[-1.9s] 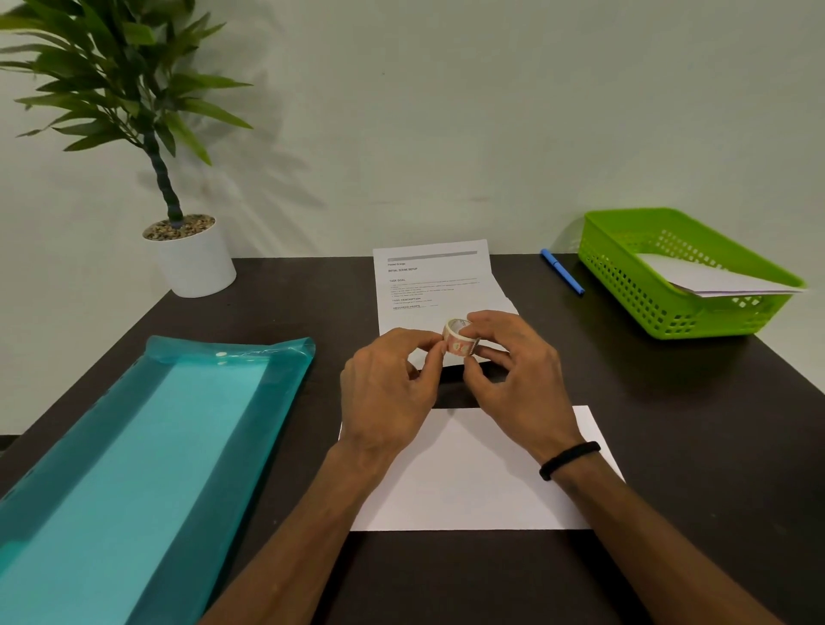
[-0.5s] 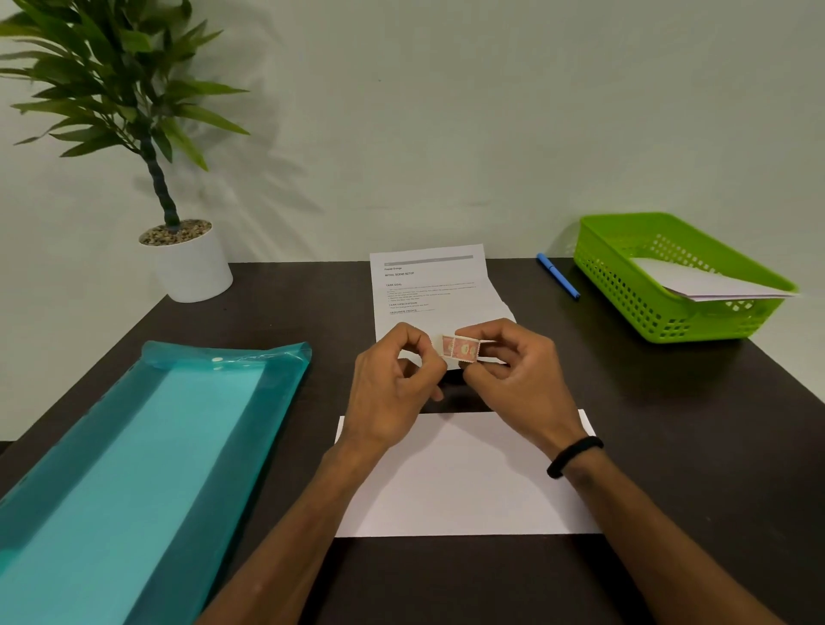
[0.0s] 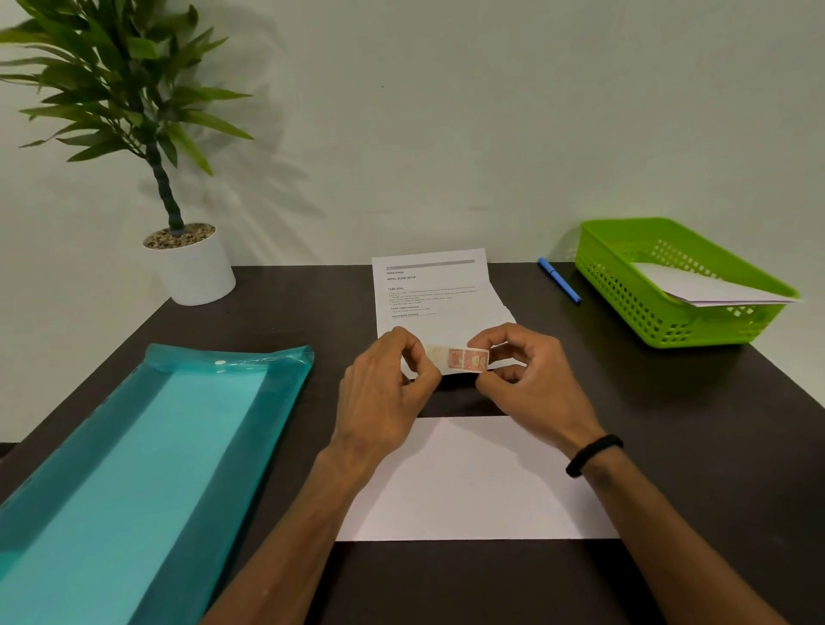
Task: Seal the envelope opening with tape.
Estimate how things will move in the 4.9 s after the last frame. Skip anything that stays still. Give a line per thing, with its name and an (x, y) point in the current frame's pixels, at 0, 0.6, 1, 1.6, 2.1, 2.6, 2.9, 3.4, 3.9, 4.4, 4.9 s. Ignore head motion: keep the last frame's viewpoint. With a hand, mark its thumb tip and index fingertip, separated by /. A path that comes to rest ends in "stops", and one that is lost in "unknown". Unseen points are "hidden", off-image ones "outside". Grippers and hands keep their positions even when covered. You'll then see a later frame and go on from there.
small tape roll: (474, 360) (486, 390) stops
piece of patterned tape: (445, 357) (438, 346) (463, 365) (467, 368) (469, 366) (479, 354) (466, 363) (463, 358) (462, 355) (472, 348) (597, 402)
left hand: (431, 358)/(417, 356) (437, 363)/(427, 356) (467, 381)/(455, 370) (459, 371)/(447, 362) (459, 366)/(447, 360) (447, 349)/(445, 351) (462, 354)/(451, 335) (452, 352)/(447, 329) (458, 349)/(446, 329) (458, 351)/(449, 341) (533, 430)/(516, 398)
right hand: (475, 372)/(474, 354) (506, 392)/(483, 374) (472, 354)/(475, 340) (475, 354)/(475, 346) (475, 355)/(470, 353) (479, 359)/(484, 332) (466, 362)/(478, 332) (481, 351)/(486, 325) (472, 357)/(481, 327) (486, 345)/(495, 332) (600, 401)/(597, 386)

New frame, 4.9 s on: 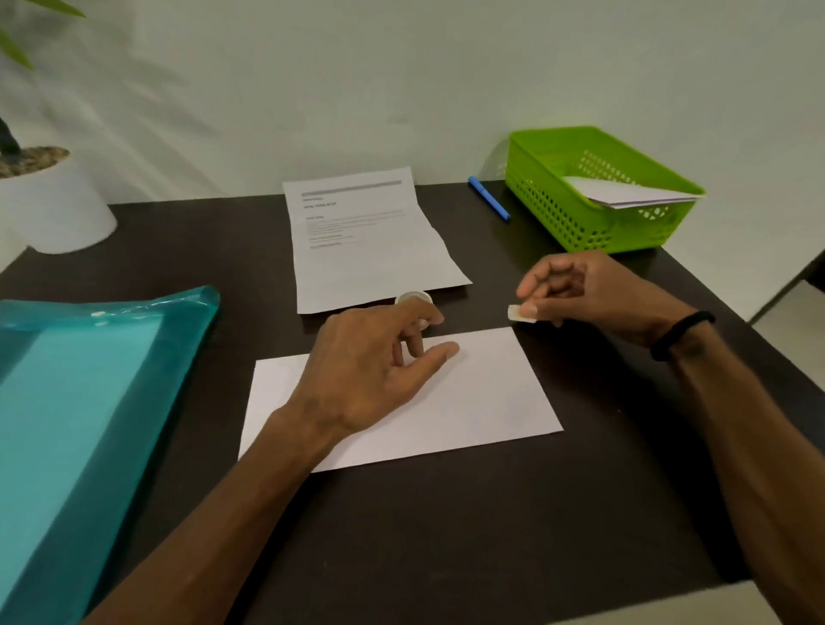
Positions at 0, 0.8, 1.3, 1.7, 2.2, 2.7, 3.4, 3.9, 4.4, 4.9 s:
piece of patterned tape: (521, 313) (507, 335) (506, 338) (502, 335) (505, 340) (502, 340) (504, 340) (501, 338) (501, 338) (479, 323)
white envelope: (402, 406) (402, 406) (402, 406) (402, 406) (402, 406) (402, 406) (402, 406) (402, 406) (402, 406) (385, 400)
left hand: (455, 345)/(439, 316) (487, 356)/(506, 325) (486, 357)/(502, 339) (486, 356)/(503, 341) (487, 357)/(502, 336) (495, 345)/(495, 303) (494, 340)/(501, 306) (470, 335)/(480, 316) (376, 410)/(334, 341) (343, 450)/(312, 358)
right hand: (524, 311)/(521, 298) (508, 334)/(504, 312) (505, 339)/(502, 315) (500, 343)/(499, 323) (496, 331)/(506, 324) (501, 324)/(505, 320) (521, 356)/(503, 322) (512, 347)/(503, 318) (531, 274)/(534, 298) (552, 338)/(551, 360)

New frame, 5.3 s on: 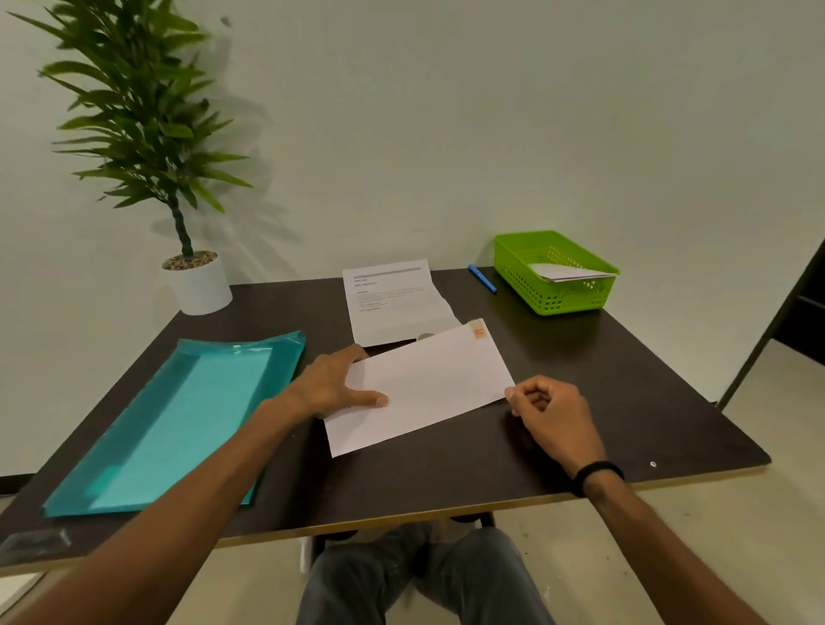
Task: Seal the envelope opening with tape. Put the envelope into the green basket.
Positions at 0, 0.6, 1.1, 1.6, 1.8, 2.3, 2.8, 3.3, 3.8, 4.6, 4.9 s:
small tape roll: (424, 335) (424, 335) (424, 335) (424, 335) (424, 335) (424, 335) (424, 335) (424, 335) (424, 335) (424, 343) (450, 344)
piece of patterned tape: (478, 330) (479, 221) (491, 164) (534, 159) (538, 197) hidden hidden hidden hidden hidden hidden
white envelope: (415, 385) (463, 318) (527, 256) (593, 222) (594, 241) (575, 264) (567, 266) (568, 256) (561, 267) stops
left hand: (387, 397)/(368, 360) (422, 338)/(412, 328) (496, 311)/(489, 293) (577, 282)/(565, 276) (589, 280)/(580, 280) (580, 262)/(558, 274) (556, 267)/(549, 269) (559, 259)/(556, 259) (541, 276)/(542, 273) (433, 356)/(401, 300) (441, 364)/(413, 303)
right hand: (508, 388)/(513, 400) (476, 396)/(492, 389) (562, 342)/(563, 336) (651, 279)/(651, 272) (658, 281)/(651, 276) (630, 267)/(629, 266) (605, 275)/(614, 272) (607, 252)/(614, 249) (598, 266)/(603, 272) (415, 352)/(426, 321) (434, 349)/(440, 319)

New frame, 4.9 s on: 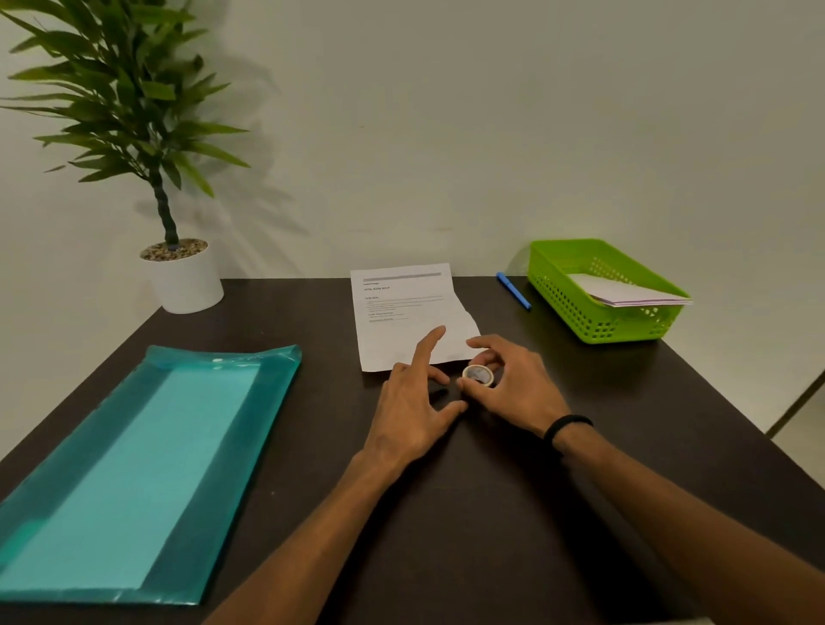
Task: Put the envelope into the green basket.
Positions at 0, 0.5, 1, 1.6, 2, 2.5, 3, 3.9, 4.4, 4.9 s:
small tape roll: (478, 378) (561, 366) (565, 360) stops
printed sheet of paper: (410, 316) (410, 316) (422, 314) (425, 318) (428, 359) (437, 401) (441, 401) (437, 415) (440, 394) (445, 383)
left hand: (467, 404)/(437, 325) (417, 338)/(395, 322) (349, 314)/(333, 317) (320, 295)/(342, 316) (357, 304)/(370, 311) (380, 323)/(390, 319) (382, 330)/(393, 322) (387, 331)/(396, 324) (399, 323)/(397, 319) (396, 322)/(396, 315)
right hand: (458, 383)/(468, 344) (532, 355)/(547, 336) (478, 342)/(493, 335) (472, 359)/(467, 335) (478, 356)/(452, 357) (479, 340)/(469, 323) (487, 342)/(478, 323) (508, 324)/(483, 333) (486, 345)/(492, 311) (479, 335)/(484, 323)

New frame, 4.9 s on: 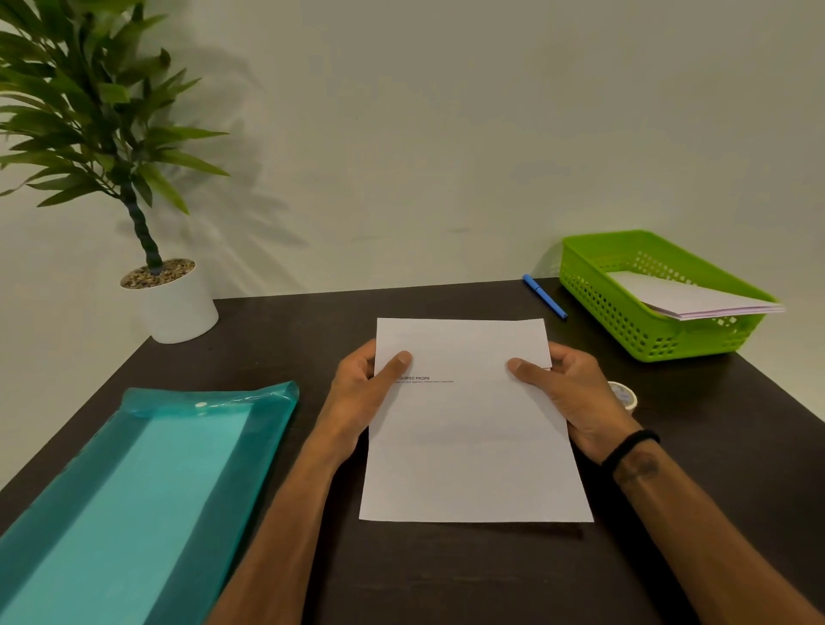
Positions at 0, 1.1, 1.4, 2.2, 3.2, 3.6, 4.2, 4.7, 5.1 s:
printed sheet of paper: (469, 419) (453, 409) (452, 403) (471, 371) (461, 336) (452, 360) (457, 371) (430, 394) (440, 392)
left hand: (406, 352)/(406, 341) (392, 351)/(398, 345) (385, 355)/(396, 345) (409, 353)/(409, 338) (357, 337)/(393, 343) (362, 321)/(394, 334) (405, 353)/(398, 336) (454, 371)/(450, 359) (432, 372)/(428, 375)
right hand: (508, 363)/(514, 347) (543, 357)/(516, 347) (514, 352)/(512, 334) (511, 362)/(539, 316) (555, 335)/(532, 332) (519, 345)/(515, 350) (497, 372)/(519, 322) (473, 382)/(481, 370) (482, 375)/(489, 367)

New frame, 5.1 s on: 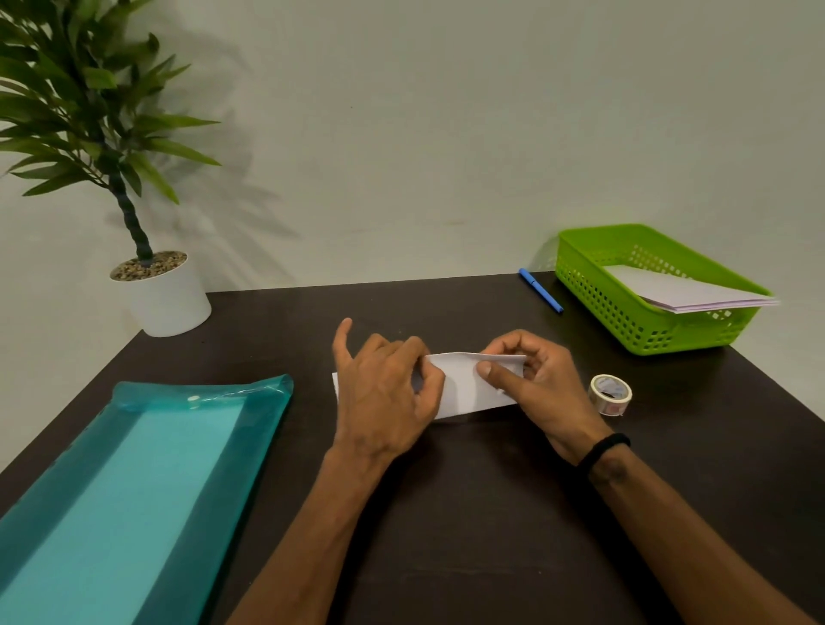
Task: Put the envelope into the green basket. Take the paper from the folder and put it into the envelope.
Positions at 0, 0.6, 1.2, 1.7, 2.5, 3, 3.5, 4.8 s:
printed sheet of paper: (436, 385) (465, 325) (448, 334) (458, 377) (454, 380) stops
white envelope: (126, 512) (126, 512) (126, 512) (126, 512) (126, 512) (126, 512) (126, 512) (188, 532)
teal plastic folder: (132, 501) (132, 501) (132, 501) (132, 501) (132, 501) (132, 501) (132, 501) (171, 528)
left hand: (428, 365)/(423, 368) (410, 328)/(422, 357) (396, 332)/(420, 345) (433, 360)/(434, 333) (437, 386)/(414, 351) (422, 392)/(381, 364) (268, 419)/(287, 420) (160, 417)/(149, 376)
right hand: (478, 368)/(485, 360) (519, 335)/(529, 325) (501, 344)/(508, 340) (500, 364)/(500, 344) (448, 387)/(481, 353) (471, 428)/(527, 391) (323, 537)/(331, 472) (225, 393)/(215, 396)

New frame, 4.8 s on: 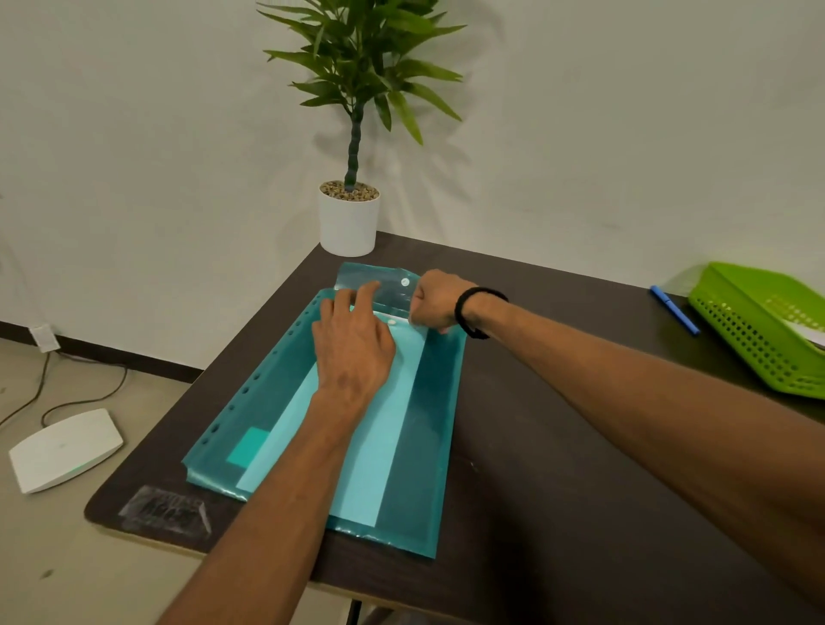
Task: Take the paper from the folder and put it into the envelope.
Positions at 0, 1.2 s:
white envelope: (367, 419) (447, 237)
left hand: (375, 319)/(371, 284) (365, 314)/(336, 308)
right hand: (420, 316)/(422, 316) (534, 172)/(527, 176)

